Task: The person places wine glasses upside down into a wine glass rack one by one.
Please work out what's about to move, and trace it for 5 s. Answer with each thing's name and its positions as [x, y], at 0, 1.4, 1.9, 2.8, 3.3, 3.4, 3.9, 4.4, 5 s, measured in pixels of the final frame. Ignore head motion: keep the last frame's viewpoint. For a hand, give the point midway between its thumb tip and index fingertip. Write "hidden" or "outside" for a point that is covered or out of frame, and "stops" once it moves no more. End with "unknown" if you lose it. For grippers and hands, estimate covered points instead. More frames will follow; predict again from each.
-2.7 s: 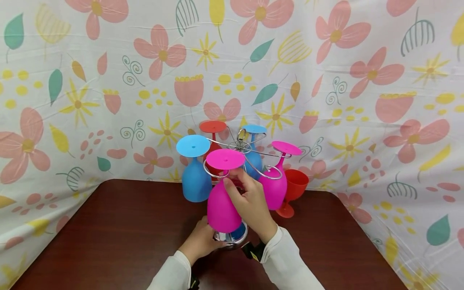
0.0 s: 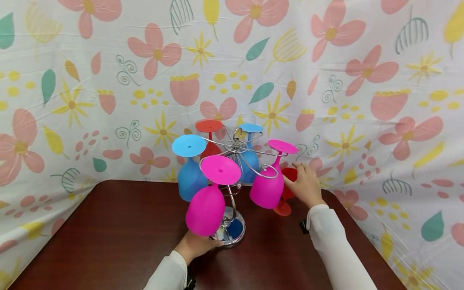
red plastic wine glass: [288, 188] [294, 200] [287, 220] [273, 245] [268, 251] [267, 250] [265, 249] [258, 250] [251, 254]
left hand: [229, 231] [232, 233] [245, 242] [263, 263] [264, 258] [264, 258] [263, 257] [259, 248] [259, 238]
right hand: [295, 170] [301, 176] [304, 192] [282, 215] [273, 221] [272, 222] [271, 224] [269, 229] [256, 240]

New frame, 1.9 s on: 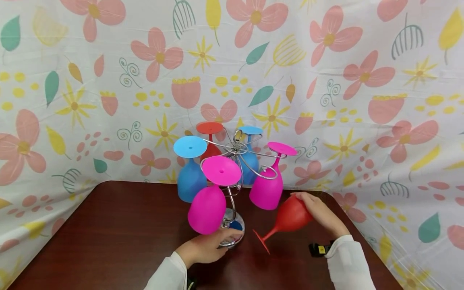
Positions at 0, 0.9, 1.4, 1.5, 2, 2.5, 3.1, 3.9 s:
red plastic wine glass: [286, 221] [272, 245] [267, 251] [267, 251] [265, 249] [258, 250] [250, 253] [257, 244]
left hand: [244, 243] [263, 263] [263, 258] [263, 258] [262, 257] [259, 248] [258, 238] [259, 237]
right hand: [302, 194] [282, 217] [273, 222] [272, 223] [270, 224] [269, 230] [255, 240] [266, 232]

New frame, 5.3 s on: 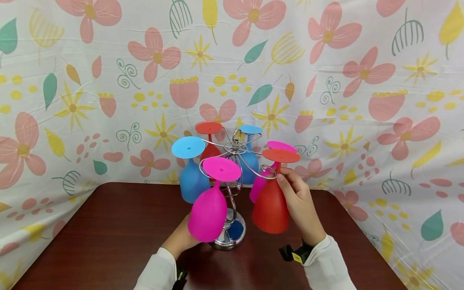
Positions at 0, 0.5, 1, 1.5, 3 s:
red plastic wine glass: [273, 197] [260, 199] [258, 206] [263, 205] [259, 204]
left hand: [223, 220] [226, 236] stops
right hand: [283, 173] [266, 176] [263, 182] [272, 185] [277, 188]

